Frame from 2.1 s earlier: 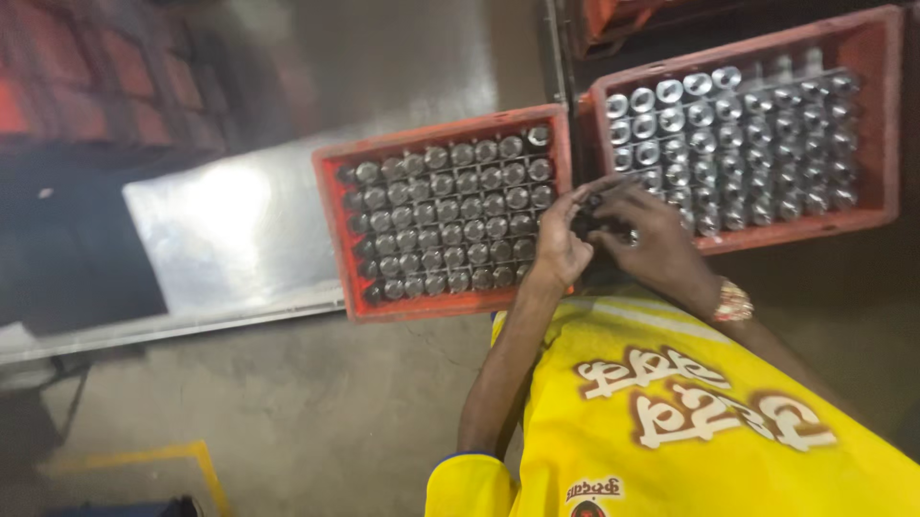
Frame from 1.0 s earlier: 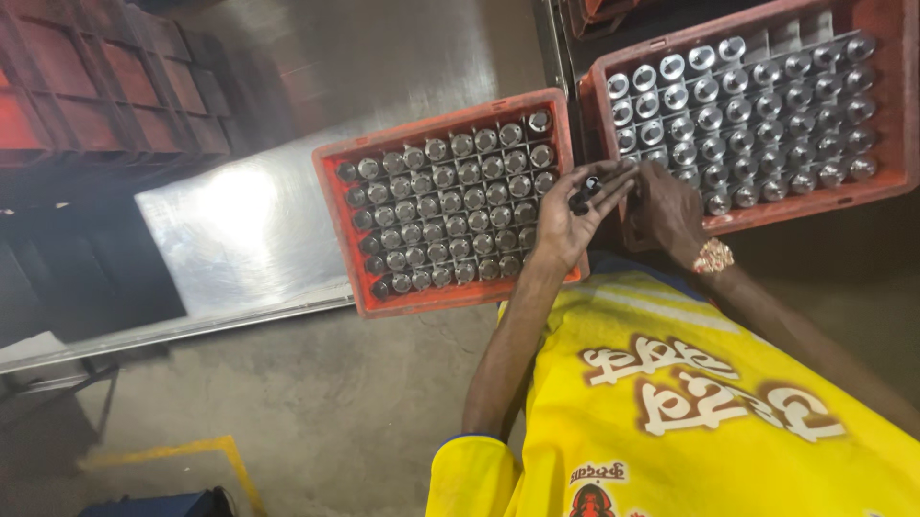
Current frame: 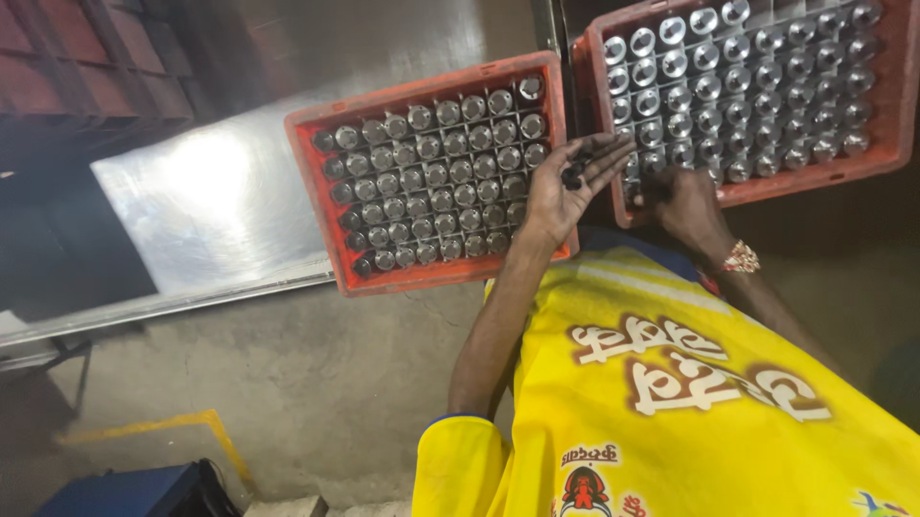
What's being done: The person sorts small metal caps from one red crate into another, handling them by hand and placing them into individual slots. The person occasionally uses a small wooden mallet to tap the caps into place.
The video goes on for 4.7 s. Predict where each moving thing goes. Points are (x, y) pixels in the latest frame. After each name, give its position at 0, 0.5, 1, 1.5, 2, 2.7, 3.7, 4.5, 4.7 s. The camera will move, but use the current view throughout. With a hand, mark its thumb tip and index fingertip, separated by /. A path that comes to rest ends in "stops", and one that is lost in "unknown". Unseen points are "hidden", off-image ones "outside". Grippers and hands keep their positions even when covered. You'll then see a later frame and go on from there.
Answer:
handful of small black caps: (574, 174) (584, 174) (605, 189) (593, 174) (584, 164) (606, 138) (550, 191) (605, 191) (611, 185)
left hand: (574, 140)/(608, 138) (582, 145)/(618, 141) (603, 159)/(641, 159) (596, 137)/(634, 138) (585, 128)/(625, 127) (609, 103)/(645, 102) (556, 162)/(589, 168) (596, 166)/(623, 162) (596, 165)/(622, 158)
right hand: (653, 192)/(646, 179) (636, 182)/(641, 166) (642, 204)/(636, 184) (662, 193)/(672, 178) (665, 184)/(680, 170) (680, 155)/(679, 133) (633, 198)/(635, 185) (650, 205)/(663, 185) (655, 181)/(662, 170)

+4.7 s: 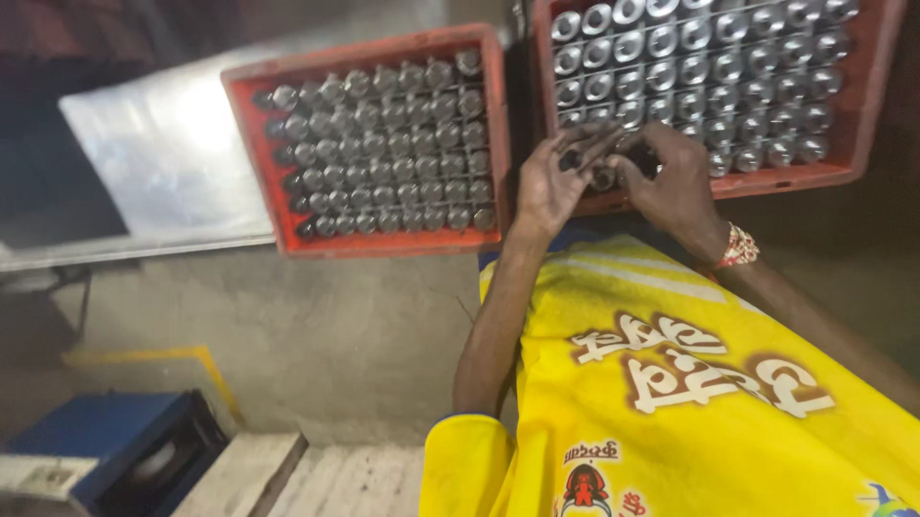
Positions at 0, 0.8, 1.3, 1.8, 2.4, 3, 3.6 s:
handful of small black caps: (571, 159) (586, 129) (567, 120) (587, 130) (587, 143) (603, 152) hidden
left hand: (556, 135)/(586, 130) (579, 98)/(617, 99) (555, 90)/(594, 89) (571, 96)/(610, 93) (584, 112)/(622, 119) (592, 123)/(632, 128) (609, 107)/(652, 113)
right hand: (608, 159)/(617, 147) (710, 169)/(722, 155) (715, 159)/(721, 155) (596, 140)/(602, 111) (716, 172)/(730, 172) (651, 157)/(659, 135) (778, 148)/(788, 145)

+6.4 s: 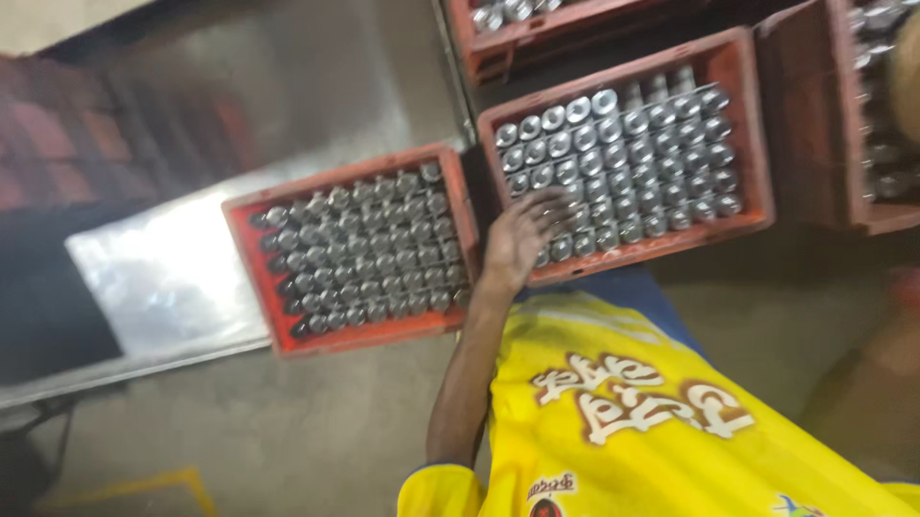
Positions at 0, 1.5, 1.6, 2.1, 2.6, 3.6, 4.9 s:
handful of small black caps: hidden (547, 221) (546, 228) (547, 243) (540, 223) (534, 224) hidden
left hand: (520, 200)/(552, 193) (528, 206)/(548, 208) (529, 206)/(549, 207) (535, 217)/(553, 217) (528, 205)/(548, 207) (524, 202)/(551, 204) (515, 203)/(543, 200)
right hand: (865, 130)/(901, 92) (686, 210)/(691, 211) (684, 209)/(688, 205) (560, 260)/(548, 246) (676, 210)/(673, 205) (661, 190)/(677, 183) (737, 212)/(731, 201)

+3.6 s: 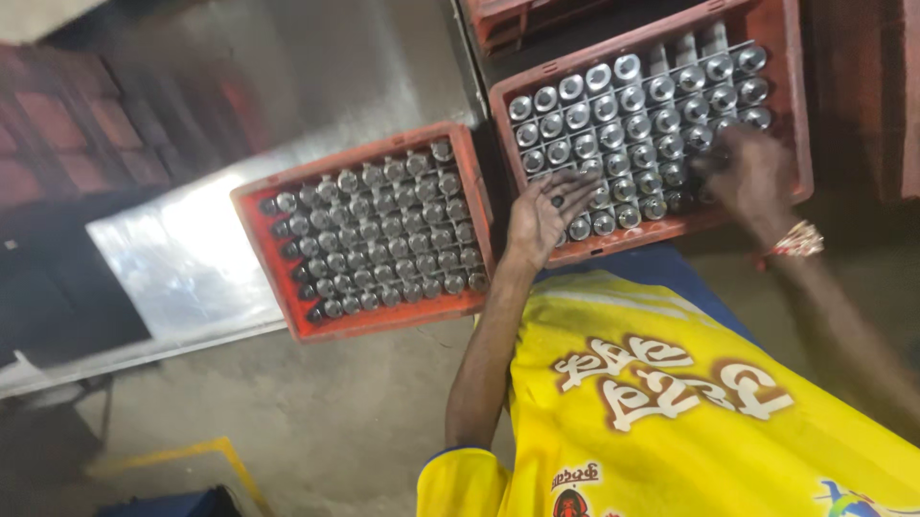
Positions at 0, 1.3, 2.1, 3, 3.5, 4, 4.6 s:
small pale mallet: hidden hidden hidden outside outside outside (543, 108)
left hand: (547, 178)/(574, 178) (538, 179)/(566, 175) (529, 175)/(556, 175) (505, 173)/(509, 169) (510, 207)/(493, 182) (494, 214)/(466, 183) (434, 298)/(419, 283)
right hand: (690, 161)/(708, 153) (770, 180)/(765, 169) (769, 152)/(769, 150) unknown

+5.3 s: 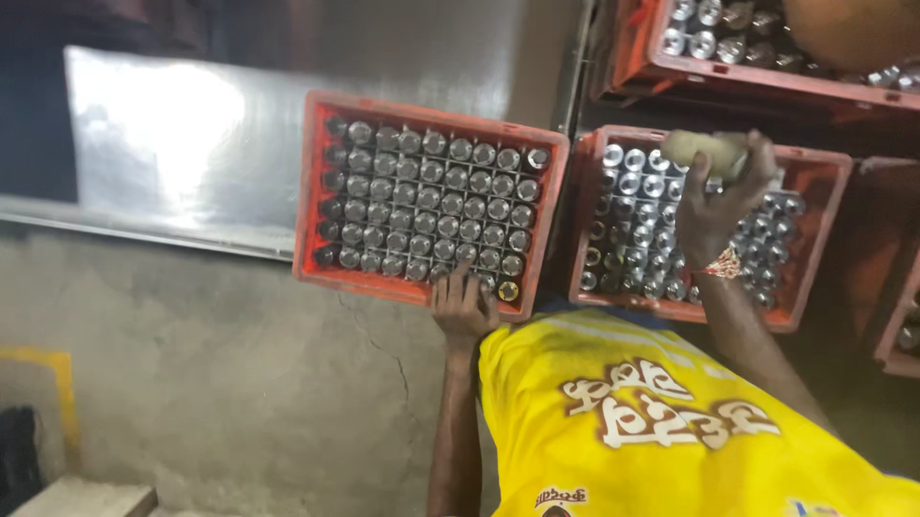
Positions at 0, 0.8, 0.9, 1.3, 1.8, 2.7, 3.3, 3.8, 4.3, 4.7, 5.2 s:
small pale mallet: (707, 152) (761, 159) (739, 164) (745, 175) (776, 182) (894, 232) (869, 224) (744, 219) (719, 204) (631, 203) (604, 215)
left hand: (483, 285)/(477, 278) (477, 288)/(470, 280) (475, 289)/(469, 281) (475, 293)/(471, 283) (478, 292)/(472, 287) (486, 299)/(479, 292) (483, 302)/(477, 295) (477, 305)/(471, 299) (471, 305)/(465, 297) (468, 304)/(459, 296) (463, 301)/(453, 293)
right hand: (677, 156)/(715, 126) (742, 163)/(766, 147) (748, 158)/(767, 151) (747, 171)/(761, 165) (748, 175)/(783, 160) (859, 204)/(883, 200) (829, 205)/(847, 204) (742, 201)/(770, 196) (688, 191)/(708, 187) (632, 189)/(652, 179) (602, 197)/(616, 191)

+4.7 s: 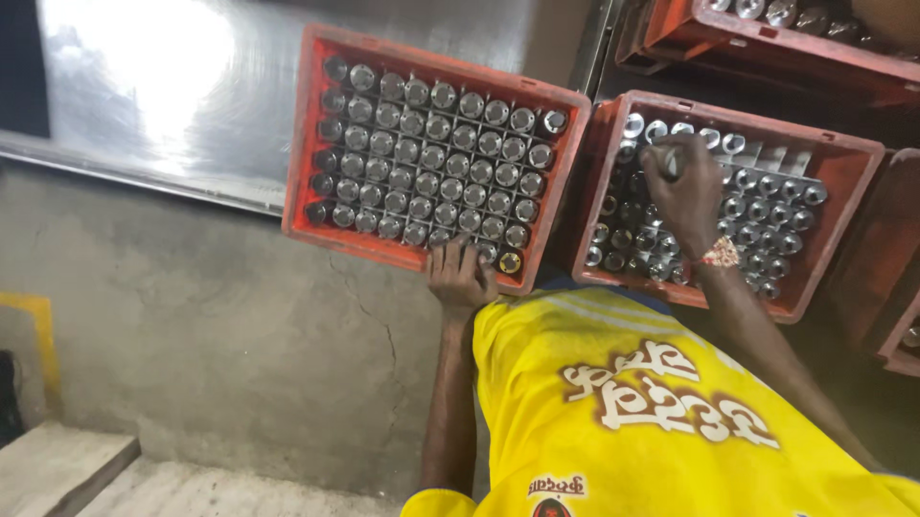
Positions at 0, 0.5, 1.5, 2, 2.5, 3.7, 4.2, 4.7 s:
small pale mallet: (668, 158) (647, 168) (760, 202) (781, 213) (862, 227) (843, 255) (779, 239) (753, 229)
right hand: (666, 148)/(689, 139) (635, 154)/(651, 148) (738, 191)/(756, 184) (773, 202)/(788, 196) (842, 213)/(862, 212) (835, 254)/(859, 252) (780, 235)/(799, 238) (759, 218)/(776, 220)

